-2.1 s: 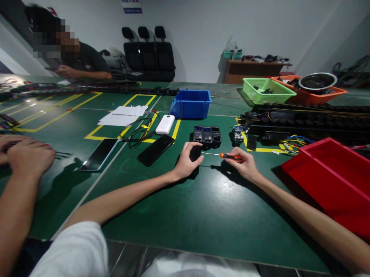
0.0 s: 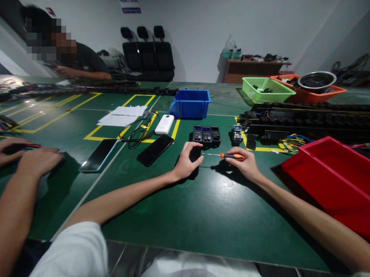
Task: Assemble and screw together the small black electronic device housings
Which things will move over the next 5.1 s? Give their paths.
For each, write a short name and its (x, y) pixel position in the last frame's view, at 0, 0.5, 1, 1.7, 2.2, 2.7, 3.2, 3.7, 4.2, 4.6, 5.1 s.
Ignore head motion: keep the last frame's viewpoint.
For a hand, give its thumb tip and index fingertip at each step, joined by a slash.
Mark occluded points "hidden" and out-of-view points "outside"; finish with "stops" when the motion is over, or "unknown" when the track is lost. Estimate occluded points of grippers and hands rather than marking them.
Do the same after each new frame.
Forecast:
left hand: (202, 156)/(202, 146) (202, 157)/(202, 147) (202, 156)/(202, 146) (202, 156)/(202, 146) (202, 156)/(202, 146) (202, 156)/(202, 146) (202, 156)/(202, 146) (202, 155)/(201, 145) (198, 151)/(197, 143) stops
right hand: (227, 159)/(227, 155) (228, 157)/(227, 156) (227, 159)/(229, 158) (227, 157)/(226, 157) (227, 159)/(228, 157) (226, 159)/(227, 157) (226, 160)/(228, 157) (227, 158)/(230, 156) (224, 160)/(226, 159) (223, 161)/(225, 161) (222, 162)/(225, 162)

